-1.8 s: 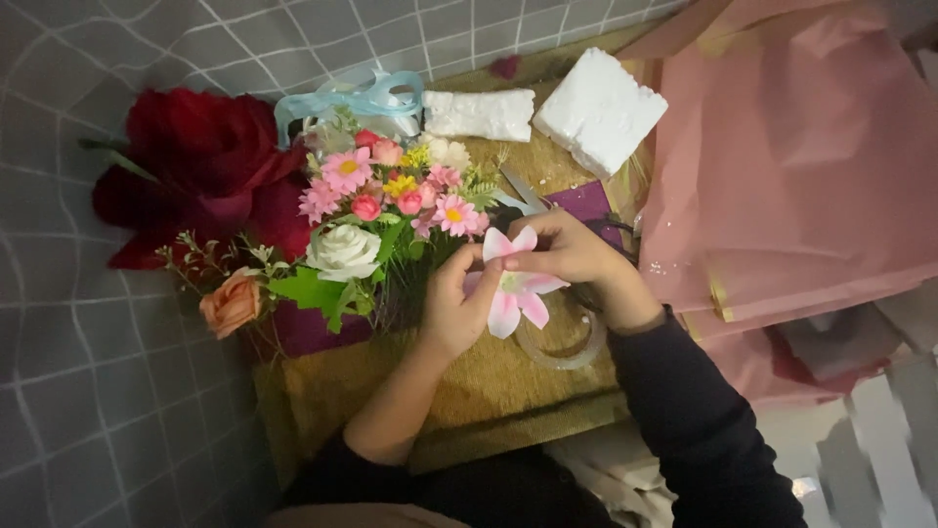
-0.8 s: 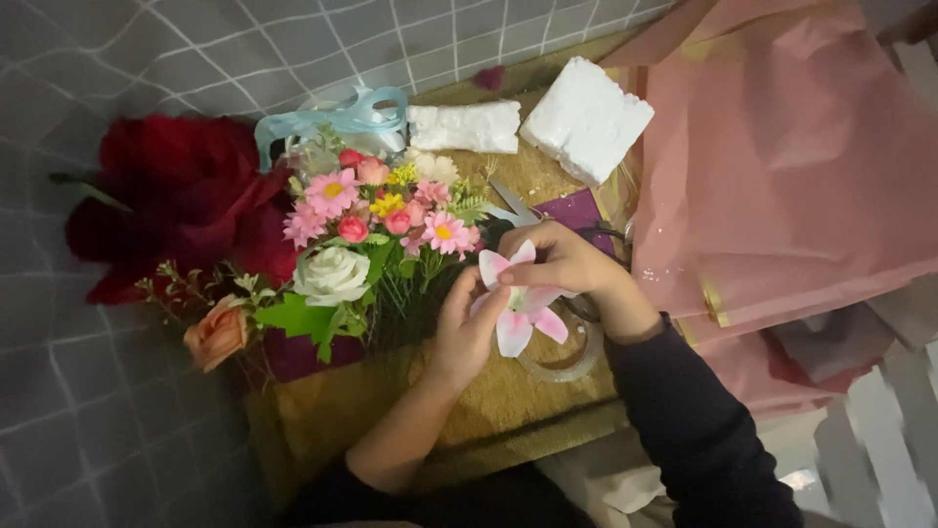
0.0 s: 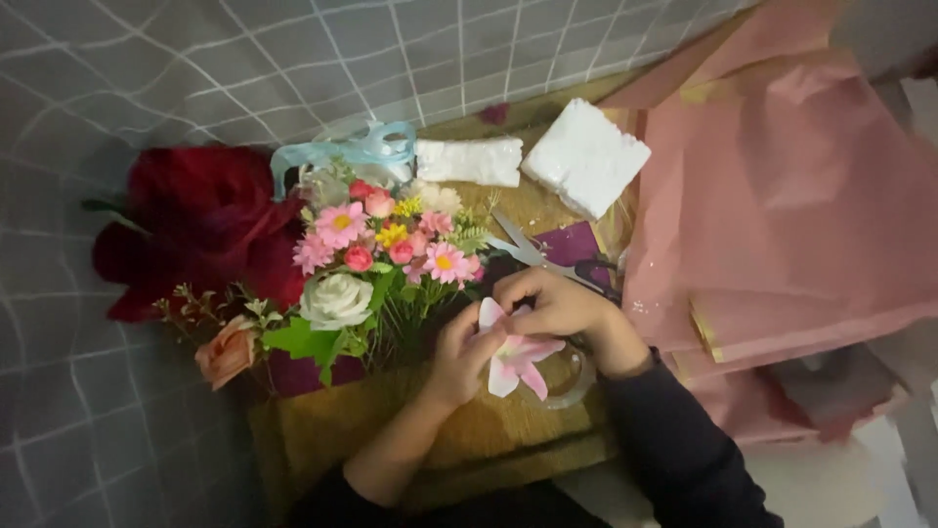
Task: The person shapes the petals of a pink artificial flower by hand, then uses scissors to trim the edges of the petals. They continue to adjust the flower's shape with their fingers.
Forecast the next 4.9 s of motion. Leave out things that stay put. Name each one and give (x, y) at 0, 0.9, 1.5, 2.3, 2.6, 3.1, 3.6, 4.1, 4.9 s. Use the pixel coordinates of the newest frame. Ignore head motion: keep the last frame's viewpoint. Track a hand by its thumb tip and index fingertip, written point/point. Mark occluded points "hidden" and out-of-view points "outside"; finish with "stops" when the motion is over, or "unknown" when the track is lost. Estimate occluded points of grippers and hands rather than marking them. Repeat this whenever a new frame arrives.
pink and white artificial lily: (511, 352) (520, 351) (527, 351) (530, 349) (531, 350) (532, 346) (511, 314) (522, 303) (524, 310)
left hand: (509, 329)/(506, 327) (511, 341)/(492, 343) (508, 340)/(493, 342) (516, 340)/(494, 347) (516, 338)/(494, 347) (518, 339)/(496, 346) (497, 305)/(497, 308) (517, 297)/(509, 304) (514, 306)/(500, 324)
right hand: (500, 329)/(511, 328) (505, 331)/(514, 328) (511, 330)/(520, 323) (511, 333)/(519, 328) (512, 333)/(526, 329) (517, 326)/(521, 323) (501, 289)/(499, 277) (516, 277)/(515, 249) (525, 277)/(524, 257)

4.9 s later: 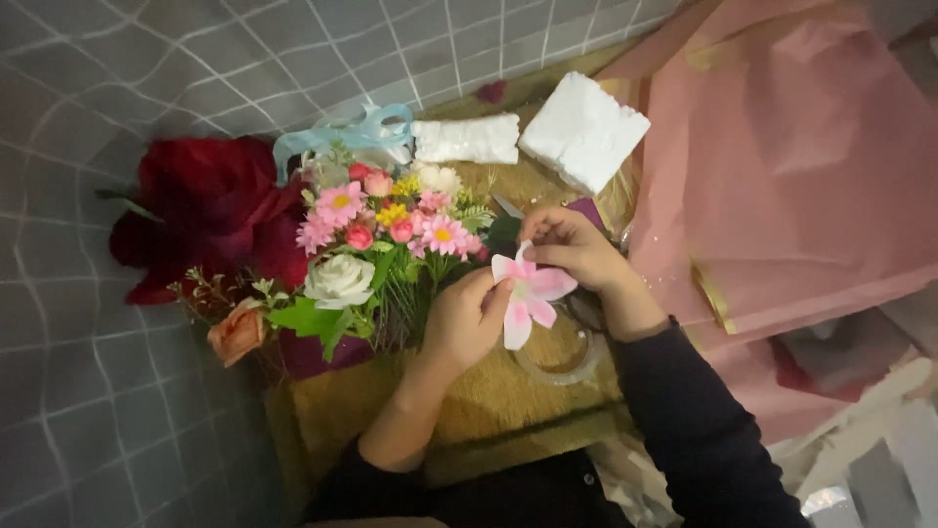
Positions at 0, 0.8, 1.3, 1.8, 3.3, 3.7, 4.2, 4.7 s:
pink and white artificial lily: (523, 289) (515, 286) (522, 289) (524, 289) (532, 250) (528, 253) (530, 256) (538, 255)
left hand: (513, 284)/(500, 303) (496, 267)/(493, 275) (511, 283)/(505, 283) (513, 287)/(514, 279) (523, 243)/(525, 238) (499, 235)/(517, 253) (545, 250)/(540, 246) (551, 248)/(534, 263)
right hand: (524, 256)/(522, 236) (522, 256)/(520, 236) (518, 255)/(518, 236) (510, 261)/(512, 241) (526, 230)/(532, 202) (526, 234)/(530, 226) (523, 230)/(526, 223) (536, 204)/(536, 220)

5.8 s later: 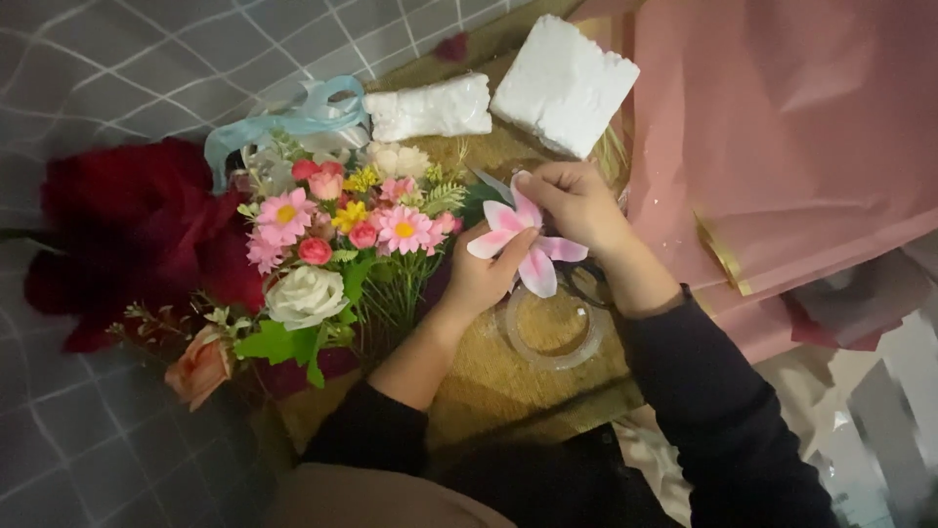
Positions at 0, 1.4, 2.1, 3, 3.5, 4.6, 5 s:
right hand: (520, 173)/(527, 203) (512, 218)/(510, 202) (521, 174)/(519, 194) (523, 172)/(531, 202) (517, 198)/(520, 206) (551, 162)/(523, 171) (516, 203)/(522, 210)

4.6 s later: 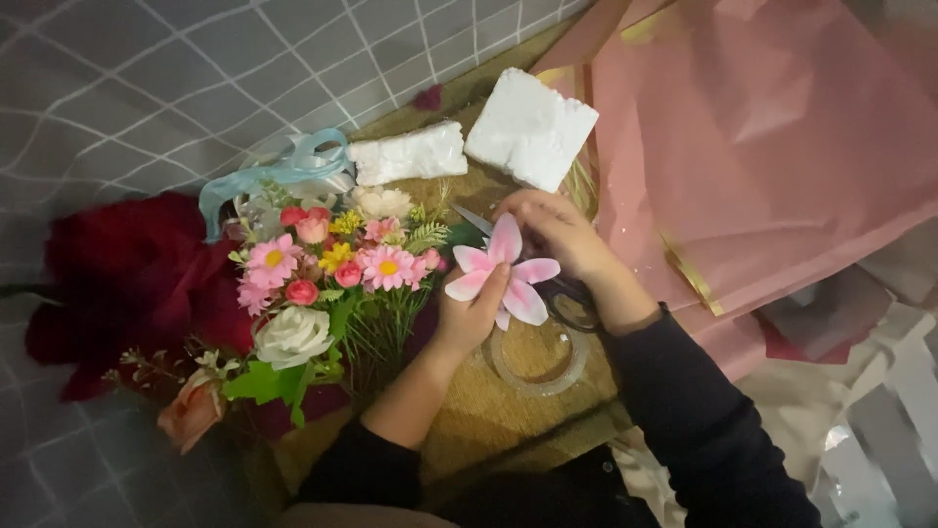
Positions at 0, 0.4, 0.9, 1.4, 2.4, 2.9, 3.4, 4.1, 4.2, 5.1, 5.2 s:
right hand: (523, 199)/(498, 208) (492, 239)/(498, 245) (504, 214)/(507, 237) (487, 242)/(496, 251) (492, 235)/(493, 237) (504, 210)/(514, 238) (494, 236)/(493, 240) (493, 259)/(487, 244) (497, 242)/(493, 239) (495, 241)/(501, 244) (496, 229)/(503, 242)

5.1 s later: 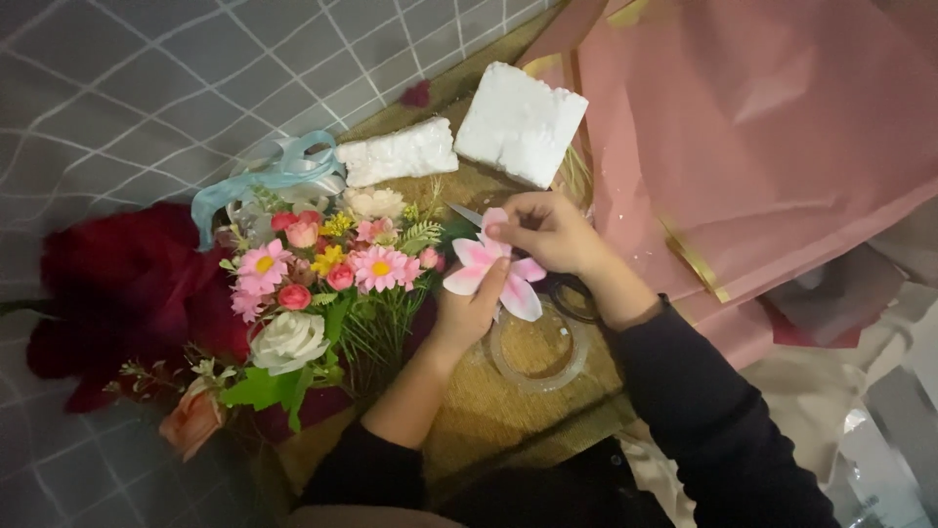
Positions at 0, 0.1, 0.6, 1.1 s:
left hand: (506, 268)/(504, 252) (510, 270)/(510, 258) (497, 267)/(503, 258) (518, 274)/(514, 285)
right hand: (489, 235)/(496, 239) (490, 224)/(497, 236) (479, 251)/(474, 237) (490, 209)/(524, 241)

